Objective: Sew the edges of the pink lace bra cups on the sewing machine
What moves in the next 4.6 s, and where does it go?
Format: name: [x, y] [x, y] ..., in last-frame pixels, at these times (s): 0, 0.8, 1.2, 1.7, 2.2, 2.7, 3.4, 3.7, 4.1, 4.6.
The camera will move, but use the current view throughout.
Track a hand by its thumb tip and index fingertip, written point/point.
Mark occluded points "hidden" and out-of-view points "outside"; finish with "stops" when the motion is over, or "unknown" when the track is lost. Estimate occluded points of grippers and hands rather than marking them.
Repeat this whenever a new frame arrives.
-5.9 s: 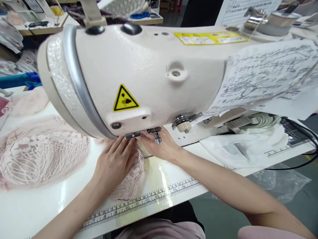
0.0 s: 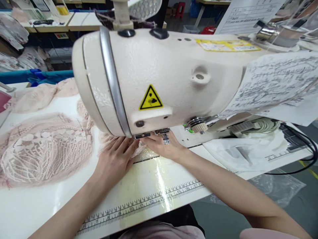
pink lace bra cup: [122, 145] [123, 144] [127, 151] stops
left hand: [134, 151]/[139, 140] [127, 151]/[135, 143] [123, 162]/[128, 157] [120, 160]/[122, 165] [123, 158]/[129, 160] [122, 160]/[121, 168] [122, 161]/[119, 171] stops
right hand: [150, 139]/[139, 138] [144, 144]/[137, 144] [137, 152]/[135, 157] [134, 158]/[137, 159] [136, 154]/[141, 157] [138, 156]/[138, 158] stops

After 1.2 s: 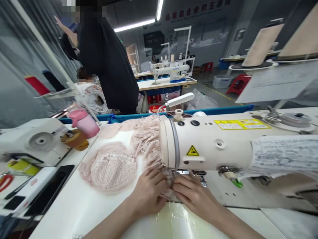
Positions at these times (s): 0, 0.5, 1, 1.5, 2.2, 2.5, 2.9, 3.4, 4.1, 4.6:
left hand: [164, 193]/[169, 189] [162, 189]/[164, 194] [166, 187]/[170, 192] [165, 188]/[164, 196] [165, 189]/[163, 198] [165, 190]/[162, 198] [165, 189]/[162, 198] [165, 189]/[161, 198] [166, 189]/[162, 198] [172, 196]/[171, 192]
right hand: [176, 187]/[173, 192] [174, 191]/[176, 194] [177, 188]/[180, 194] [178, 190]/[177, 194] [178, 190]/[176, 195] [178, 190]/[177, 195] [178, 190]/[177, 195] [178, 190]/[176, 195] [178, 191]/[175, 195] [178, 190]/[177, 192]

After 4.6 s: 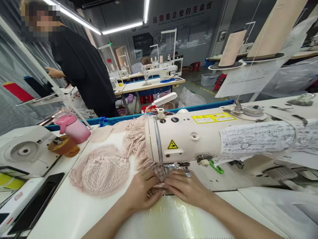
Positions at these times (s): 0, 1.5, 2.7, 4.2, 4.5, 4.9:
left hand: [162, 189]/[161, 186] [156, 183]/[166, 170] [151, 182]/[165, 171] [160, 182]/[167, 170] [161, 183]/[170, 173] [156, 182]/[165, 173]
right hand: [167, 183]/[167, 186] [170, 183]/[165, 184] [167, 183]/[163, 186] [174, 171]/[171, 172] stops

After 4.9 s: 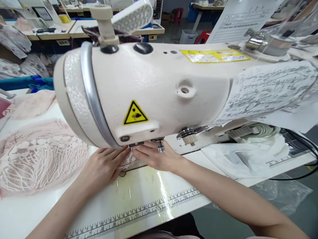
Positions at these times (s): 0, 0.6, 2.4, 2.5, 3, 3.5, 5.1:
pink lace bra cup: [129, 157] [127, 159] [132, 151] [131, 151] [129, 150] [129, 149] [131, 147]
left hand: [122, 161]/[133, 149] [124, 159]/[134, 147] [126, 157]/[132, 147] [124, 157]/[130, 147] [122, 153]/[127, 146] [123, 155]/[128, 147] [132, 161]/[136, 146]
right hand: [143, 148]/[139, 150] [137, 155]/[135, 159] [144, 148]/[135, 143] [140, 154]/[133, 146] [137, 157]/[131, 147] [138, 155]/[132, 146] [150, 149]/[135, 141]

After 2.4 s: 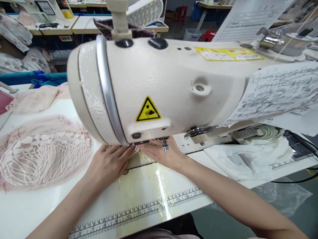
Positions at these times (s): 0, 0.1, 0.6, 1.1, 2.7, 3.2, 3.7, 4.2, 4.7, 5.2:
pink lace bra cup: [135, 149] [134, 149] [132, 148] [132, 147] [134, 146] hidden hidden hidden hidden [99, 138]
left hand: [128, 155]/[135, 145] [127, 155]/[133, 145] [125, 151]/[130, 144] [126, 153]/[131, 145] [134, 159]/[139, 145] [134, 159]/[139, 144] [135, 161]/[139, 144] [134, 161]/[140, 144] [134, 161]/[138, 144] [134, 160]/[141, 143]
right hand: [146, 147]/[137, 141] [142, 153]/[136, 144] [139, 155]/[134, 145] [141, 153]/[135, 144] [153, 148]/[138, 140] unknown

